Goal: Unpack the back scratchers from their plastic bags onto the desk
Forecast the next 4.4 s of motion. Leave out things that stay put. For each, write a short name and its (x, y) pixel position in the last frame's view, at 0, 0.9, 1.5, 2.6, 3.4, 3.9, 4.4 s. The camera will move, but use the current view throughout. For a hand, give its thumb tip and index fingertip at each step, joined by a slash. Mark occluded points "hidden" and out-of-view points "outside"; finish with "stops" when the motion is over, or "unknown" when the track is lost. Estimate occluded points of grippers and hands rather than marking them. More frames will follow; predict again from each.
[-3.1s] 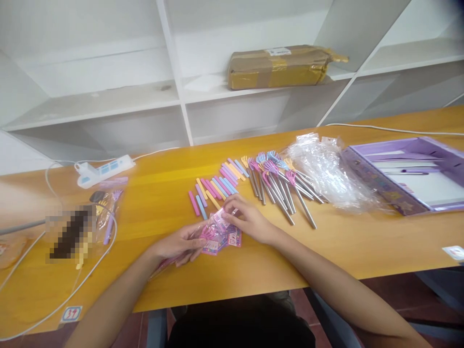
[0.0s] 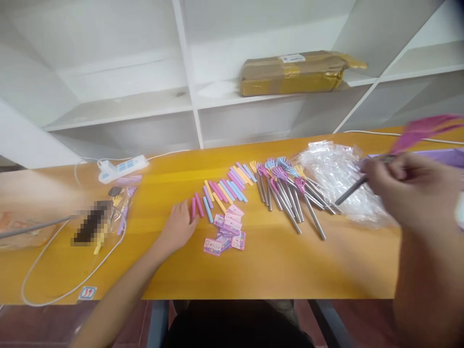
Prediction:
pink back scratcher: (392, 157) (317, 220) stops
purple back scratcher: (127, 204) (177, 212) (207, 255) (206, 257) (231, 218) (240, 242) (242, 229)
purple handle grip: (122, 222) (167, 245) (187, 290) (188, 289) (216, 237) (223, 250) (224, 243)
clear plastic bag: (126, 202) (178, 213) (207, 252) (206, 253) (241, 204) (261, 223) (359, 164)
pink and purple label card: (131, 180) (190, 183) (225, 220) (225, 222) stops
left hand: (198, 213)/(192, 202) (182, 205)/(188, 196) (224, 241)/(230, 225) (224, 243)/(232, 233) (221, 248)/(222, 259) (227, 256)/(219, 266) (225, 242)/(220, 257)
right hand: (336, 165)/(360, 180) (252, 197)/(255, 193) (225, 218)/(226, 211) (233, 213)/(232, 216) (265, 177)/(262, 188) (279, 214)/(269, 214) (362, 144)/(374, 159)

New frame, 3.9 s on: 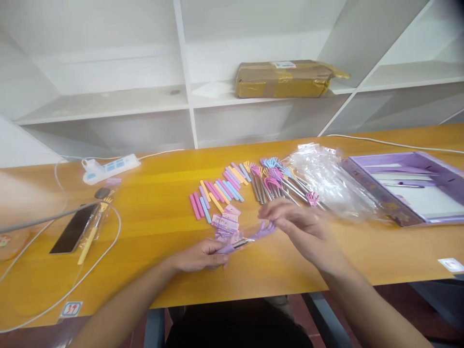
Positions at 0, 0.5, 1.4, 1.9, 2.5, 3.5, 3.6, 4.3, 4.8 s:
purple back scratcher: (246, 241) (244, 229) (334, 259) (307, 217) (291, 191) hidden hidden hidden hidden
yellow back scratcher: (96, 225) (96, 225) (96, 225) (96, 225) hidden (196, 244) (196, 244) (179, 248) (185, 241)
purple handle grip: (224, 250) (226, 242) (219, 296) (188, 198) (188, 192) stops
yellow handle grip: (86, 249) (86, 249) (86, 249) (86, 249) hidden hidden hidden (145, 263) hidden
clear plastic bag: (272, 220) (346, 164) (364, 176) stops
clear plastic bag: (98, 221) (98, 221) (98, 221) (98, 221) (108, 199) (208, 229) (208, 229) (202, 237) (209, 226)
pink and purple label card: (113, 183) (113, 183) (113, 183) (113, 183) (116, 186) (216, 211) (217, 211) (217, 221) (233, 205)
left hand: (230, 257)/(221, 267) (227, 242)/(221, 258) (210, 305)/(211, 307) (189, 208)/(183, 206) (114, 200)/(106, 194) (216, 224)/(212, 213) (216, 224)/(214, 217) (217, 232)/(217, 230) (212, 228)/(213, 229)
right hand: (285, 211)/(272, 211) (347, 145)/(358, 159) (294, 254)/(312, 289) unknown

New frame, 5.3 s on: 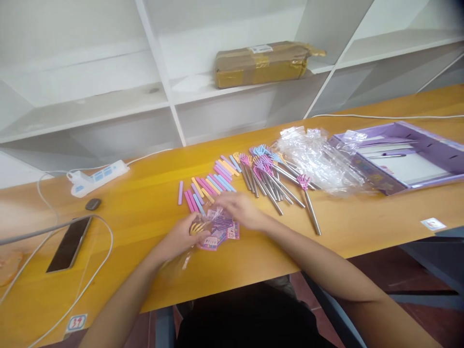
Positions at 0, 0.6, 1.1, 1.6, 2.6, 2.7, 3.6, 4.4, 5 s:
yellow back scratcher: (185, 240) (211, 223) (204, 215) (258, 253) (294, 267) (289, 260) (306, 303) (302, 305) (295, 298)
yellow handle grip: hidden (187, 250) (187, 241) (221, 254) (231, 277) (233, 273) (236, 300) (240, 311) (193, 242)
clear plastic bag: (194, 234) (278, 173) (317, 144) (313, 147) hidden hidden hidden hidden hidden
left hand: (210, 231)/(208, 228) (211, 235)/(210, 240) (202, 226)/(203, 234) (221, 255)/(229, 239) (236, 279)/(237, 286) (241, 274)/(244, 277) (238, 306)/(234, 309) (238, 317)/(233, 327) unknown

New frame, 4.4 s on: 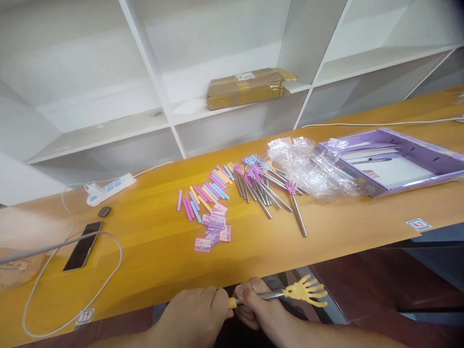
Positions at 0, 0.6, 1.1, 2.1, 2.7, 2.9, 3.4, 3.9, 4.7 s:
pink back scratcher: (296, 206) (296, 206) (296, 206) (296, 206) (296, 206) (296, 206) (302, 200) (270, 185) (269, 167)
yellow back scratcher: (276, 295) (263, 282) (285, 169) (268, 157) (275, 160) (267, 165) (270, 177) stops
yellow handle grip: (226, 304) (186, 243) (165, 212) (180, 200) stops
right hand: (233, 287)/(255, 313) (243, 270)/(257, 301) (282, 176)/(296, 194) (289, 149)/(288, 155) (270, 149)/(272, 154) (263, 155)/(266, 152) (296, 199)/(302, 205) (262, 191)/(277, 173) (264, 169)/(267, 160)

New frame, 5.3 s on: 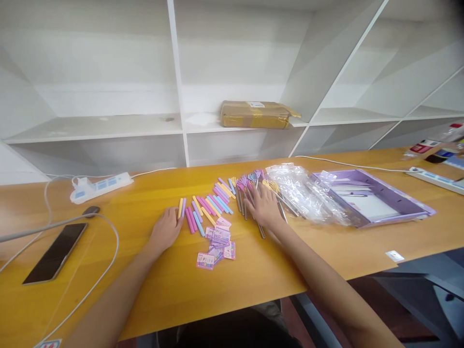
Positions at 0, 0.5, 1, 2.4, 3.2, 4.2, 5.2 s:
yellow back scratcher: (277, 196) (277, 196) (277, 196) (287, 179) (237, 209) (237, 212) (235, 216)
yellow handle grip: (180, 209) (180, 209) (180, 209) (177, 209) (198, 222) stops
left hand: (181, 216)/(179, 211) (183, 213)/(180, 210) (195, 241)/(187, 209) (175, 212)/(177, 215) (195, 225)/(200, 221) (189, 230)/(202, 222) (193, 229)/(202, 225)
right hand: (247, 200)/(252, 185) (254, 202)/(257, 192) (256, 199)/(259, 196) (282, 179)/(279, 186) (241, 203)/(236, 209) (241, 205)/(234, 212) (238, 211)/(228, 219)

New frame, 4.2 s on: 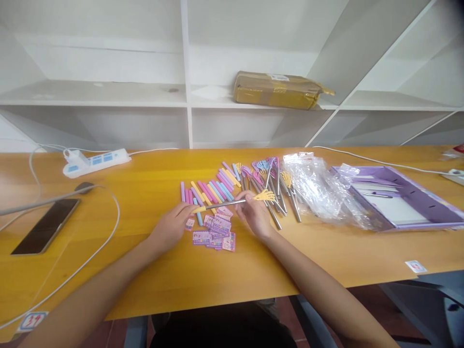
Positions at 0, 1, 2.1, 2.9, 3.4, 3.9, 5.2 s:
yellow back scratcher: (240, 201) (237, 205) (236, 210) (236, 222) (236, 226) stops
yellow handle grip: (197, 210) (194, 212) (203, 220) (212, 242) (213, 248) stops
left hand: (185, 216)/(199, 209) (189, 215)/(200, 213) (198, 224)/(205, 218) (214, 244)/(209, 253) (215, 248)/(210, 261) (215, 247)/(208, 262) (217, 244)/(209, 261)
right hand: (246, 194)/(237, 201) (242, 201)/(230, 209) (243, 199)/(225, 207) (256, 192)/(237, 214) (252, 196)/(235, 217) (247, 203)/(235, 227) (247, 195)/(238, 219)

